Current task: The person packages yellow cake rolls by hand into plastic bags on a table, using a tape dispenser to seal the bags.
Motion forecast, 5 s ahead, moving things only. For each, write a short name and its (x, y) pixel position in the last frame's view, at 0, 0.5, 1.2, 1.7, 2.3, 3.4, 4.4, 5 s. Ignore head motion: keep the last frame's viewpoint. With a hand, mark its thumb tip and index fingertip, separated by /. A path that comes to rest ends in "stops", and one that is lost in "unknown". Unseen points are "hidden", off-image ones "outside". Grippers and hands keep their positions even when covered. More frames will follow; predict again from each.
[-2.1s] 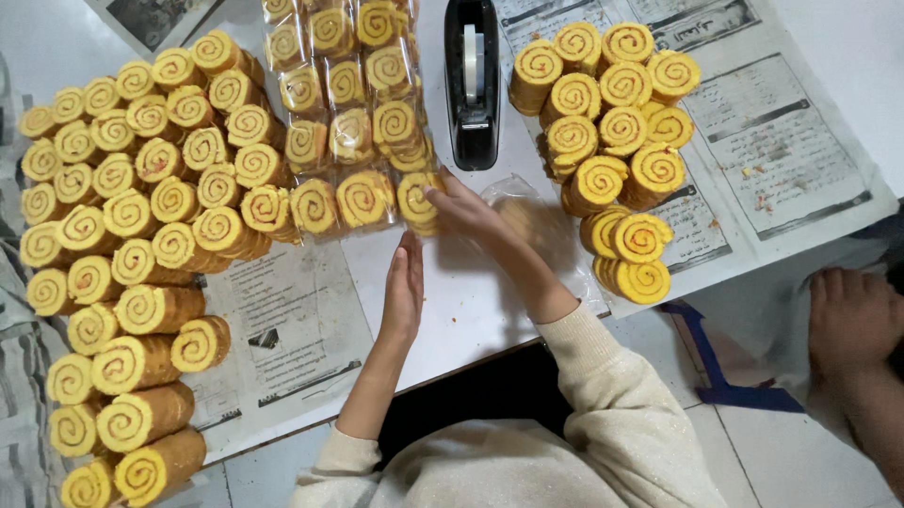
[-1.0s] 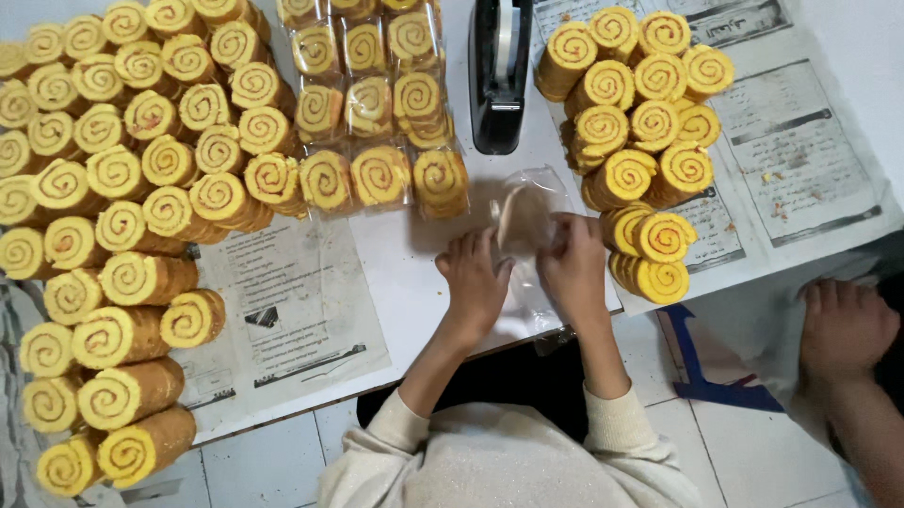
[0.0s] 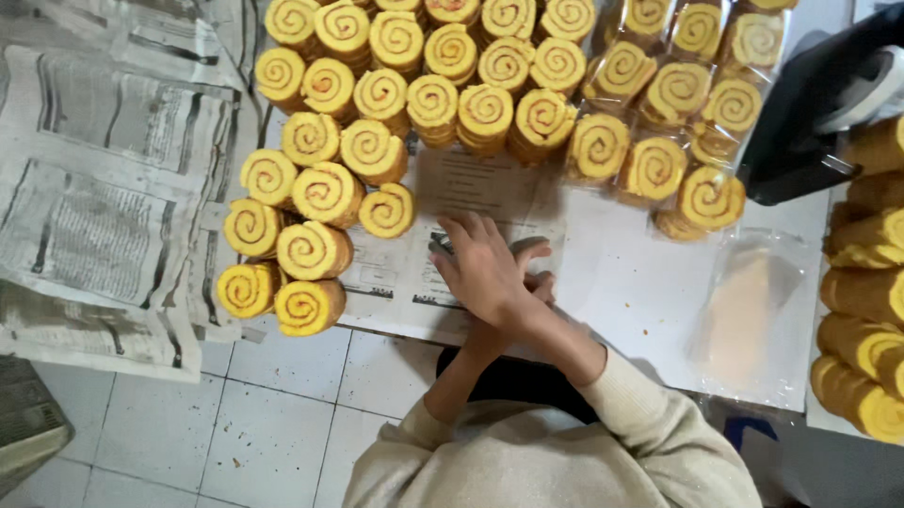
yellow cake roll slice: (386, 212) (399, 205) (534, 216) (657, 266) (631, 272) (629, 298) (630, 289) (617, 294)
clear plastic wrapper: (544, 251) (548, 252) (579, 289) (615, 295) (622, 295) (623, 311) (633, 289) (623, 286)
left hand: (561, 266)/(550, 229) (561, 271)/(559, 238) (579, 289)/(573, 284) (628, 310)/(603, 255) (605, 313)/(606, 256) (604, 371)/(598, 355) (621, 304)/(616, 284) (616, 328)/(630, 305)
right hand: (436, 259)/(444, 224) (409, 230)/(421, 195) (545, 233)/(555, 189) (665, 281)/(675, 241) (625, 308)/(650, 241) (623, 371)/(632, 349) (626, 318)/(629, 305) (625, 258)/(631, 242)

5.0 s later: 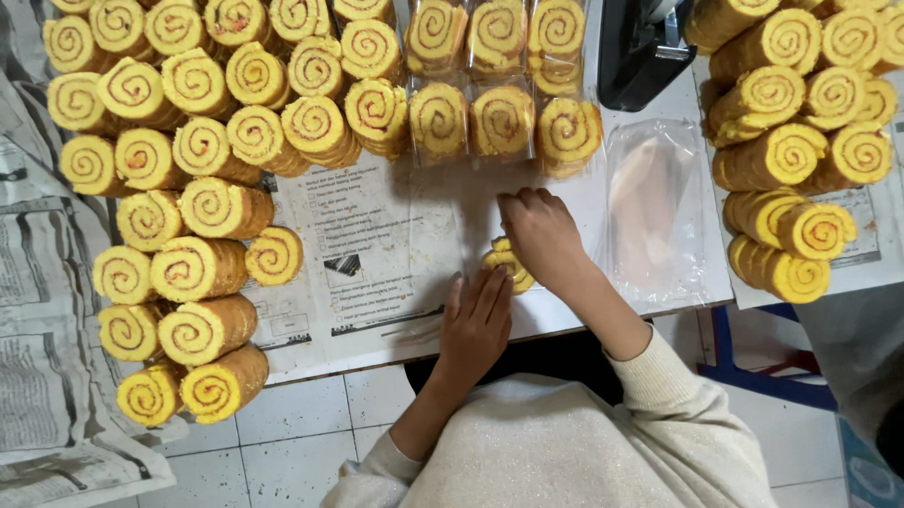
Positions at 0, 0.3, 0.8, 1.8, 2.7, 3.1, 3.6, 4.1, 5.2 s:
yellow cake roll slice: (508, 265) (508, 265) (504, 260) (521, 235) (523, 234) (521, 234) (517, 231) (518, 234) (574, 131)
clear plastic wrapper: (508, 257) (508, 256) (504, 255) (522, 236) (524, 234) (521, 234) (517, 232) (518, 234) (575, 131)
left hand: (509, 304)/(514, 277) (507, 301)/(514, 276) (504, 288)/(513, 273) (511, 256)/(509, 235) (513, 258)/(509, 236) (513, 256)/(510, 236) (514, 258)/(517, 243) (506, 259)/(519, 253) (548, 171)/(537, 153)
right hand: (509, 224)/(507, 207) (509, 224)/(511, 216) (510, 261)/(509, 266) (685, 22)/(699, 61) (660, 62)/(668, 78) (619, 157)/(623, 164) (518, 237)/(524, 233) (512, 238)/(532, 213) (574, 123)/(587, 101)

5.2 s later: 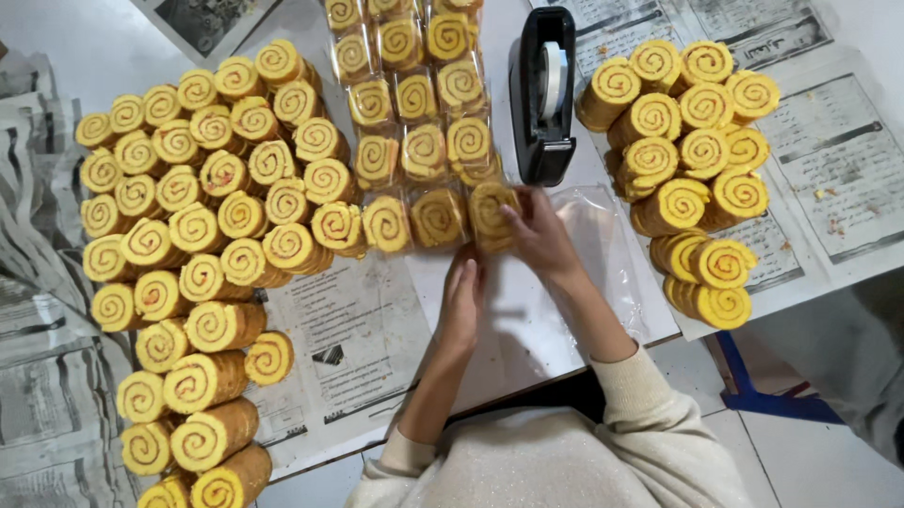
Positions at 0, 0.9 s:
right hand: (491, 209)/(501, 189) (550, 177)/(506, 190)

